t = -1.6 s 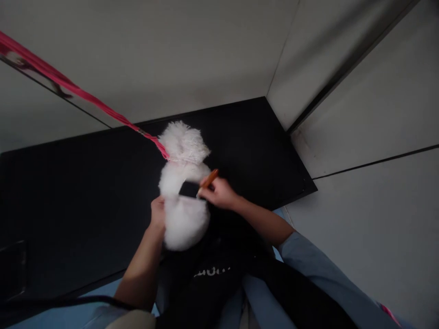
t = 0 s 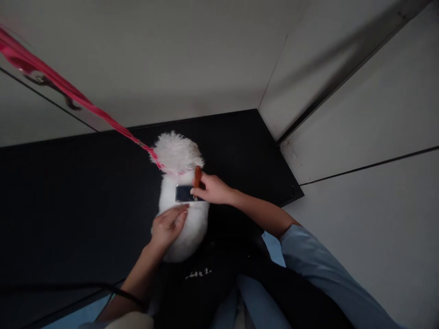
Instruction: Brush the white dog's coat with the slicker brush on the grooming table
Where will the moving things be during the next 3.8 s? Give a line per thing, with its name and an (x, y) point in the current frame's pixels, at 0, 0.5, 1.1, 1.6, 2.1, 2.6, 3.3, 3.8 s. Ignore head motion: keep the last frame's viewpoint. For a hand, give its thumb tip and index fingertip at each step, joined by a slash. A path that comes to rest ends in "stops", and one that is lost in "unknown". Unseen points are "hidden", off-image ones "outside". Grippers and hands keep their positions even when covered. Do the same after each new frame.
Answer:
slicker brush with wooden handle: (191, 189) (192, 189) (193, 182) (184, 195) (185, 189) (198, 176) (184, 190) (182, 195)
left hand: (185, 212)/(190, 210) (186, 212)/(189, 212) (194, 214)/(197, 212) (194, 214)/(197, 211) (193, 218)/(196, 217) (193, 220)/(195, 220) (192, 218)/(196, 216) (192, 217)/(197, 214)
right hand: (195, 180)/(197, 175) (196, 178)/(199, 173) (193, 180)/(195, 176) (187, 186)/(191, 181) (188, 185)/(193, 181) (192, 183)/(198, 180) (186, 186)/(193, 182) (186, 185)/(192, 181)

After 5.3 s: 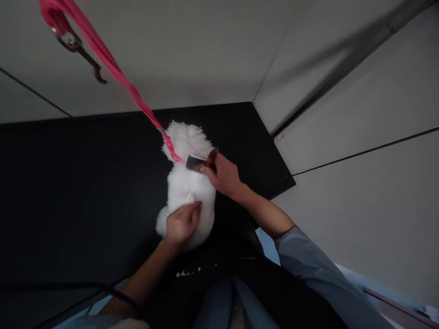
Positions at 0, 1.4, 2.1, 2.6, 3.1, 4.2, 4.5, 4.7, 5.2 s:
slicker brush with wooden handle: (202, 163) (208, 161) (195, 183) (213, 166) (208, 160) (215, 158) (208, 164) (203, 175) (193, 191)
left hand: (198, 206)/(201, 203) (195, 208)/(199, 205) (194, 210)/(199, 205) (200, 215)/(200, 210) (196, 219)/(204, 213) (196, 215)/(199, 215) stops
right hand: (200, 173)/(203, 170) (205, 170)/(208, 167) (200, 175)/(205, 170) (208, 173)/(212, 170) (200, 173)/(205, 171) (209, 174)/(212, 170) (202, 180)/(207, 175) (202, 181)/(207, 176) (197, 185)/(203, 180)

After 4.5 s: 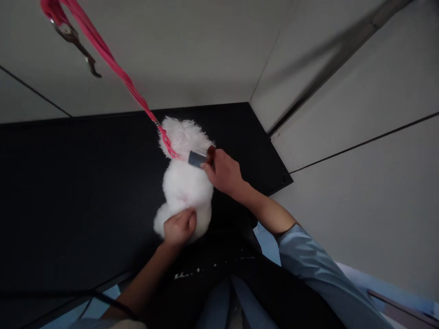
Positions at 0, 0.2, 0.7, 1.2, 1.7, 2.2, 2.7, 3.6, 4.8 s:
slicker brush with wooden handle: (202, 159) (197, 170) (187, 186) (187, 194) (200, 164) (199, 166) (196, 159) (182, 175) (187, 189)
left hand: (191, 213)/(194, 213) (190, 213)/(194, 212) (190, 213)/(195, 210) (188, 214)/(194, 209) (186, 214)/(193, 213) (184, 214)/(181, 199) (183, 217)/(185, 204) (185, 217)/(189, 206) (186, 215)/(192, 206)
right hand: (196, 174)/(201, 170) (196, 176)/(202, 172) (192, 180)/(197, 175) (191, 182)/(197, 177) (197, 176)/(201, 174) (195, 176)/(200, 173) (193, 173)/(197, 170) (186, 179)/(191, 174) (190, 182)/(197, 177)

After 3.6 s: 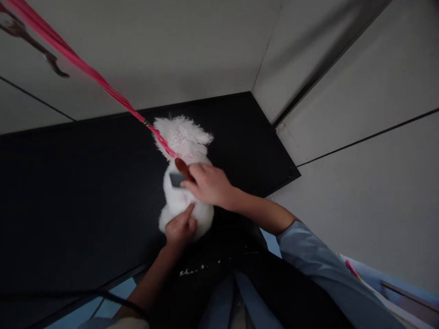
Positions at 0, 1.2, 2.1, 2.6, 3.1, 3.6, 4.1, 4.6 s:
slicker brush with wooden handle: (180, 176) (186, 191) (191, 183) (187, 183) (206, 162) (208, 171) (197, 192) (193, 185)
left hand: (188, 216)/(192, 205) (188, 214)/(194, 205) (187, 215)/(195, 207) (186, 216)/(195, 208) (187, 214)/(184, 196) (190, 215)/(185, 201) (191, 216)/(183, 203) (188, 217)/(181, 204)
right hand: (183, 180)/(189, 175) (189, 183)/(196, 177) (193, 181)/(199, 177) (192, 179)/(197, 175) (201, 170)/(206, 167) (206, 175)/(211, 172) (208, 184)/(212, 181) (198, 181)/(203, 178)

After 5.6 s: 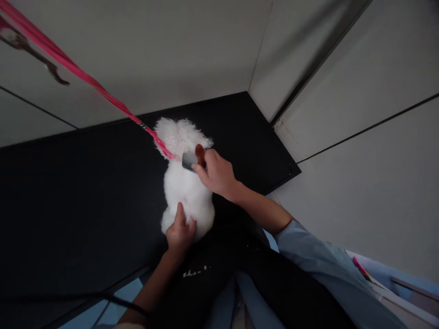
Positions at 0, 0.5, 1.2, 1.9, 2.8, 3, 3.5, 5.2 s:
slicker brush with wooden handle: (194, 160) (191, 175) (186, 179) (192, 173) (200, 164) (186, 191) (200, 159) hidden
fluffy white dog: (187, 181) (185, 180) (187, 178) (187, 182) (187, 181) (185, 180) (188, 180) (151, 180)
left hand: (191, 218)/(178, 205) (191, 219)/(178, 205) (193, 218)/(180, 204) (192, 219)/(179, 205) (192, 219)/(177, 205) (191, 220)/(177, 206) (192, 220)/(178, 206) (113, 188)/(110, 177)

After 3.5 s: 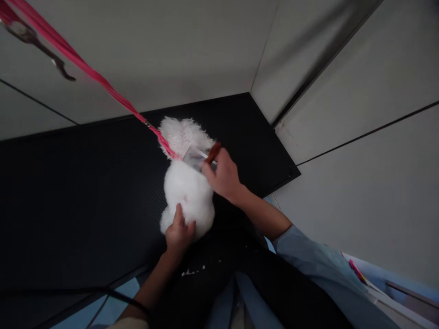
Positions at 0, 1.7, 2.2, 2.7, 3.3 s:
slicker brush with wooden handle: (201, 159) hidden (246, 258) (210, 184) (205, 205)
fluffy white dog: (187, 180) (151, 179) (144, 174) (148, 181) (153, 192)
left hand: (191, 220)/(177, 206) (112, 187)/(109, 175) (179, 162)/(179, 158) unknown

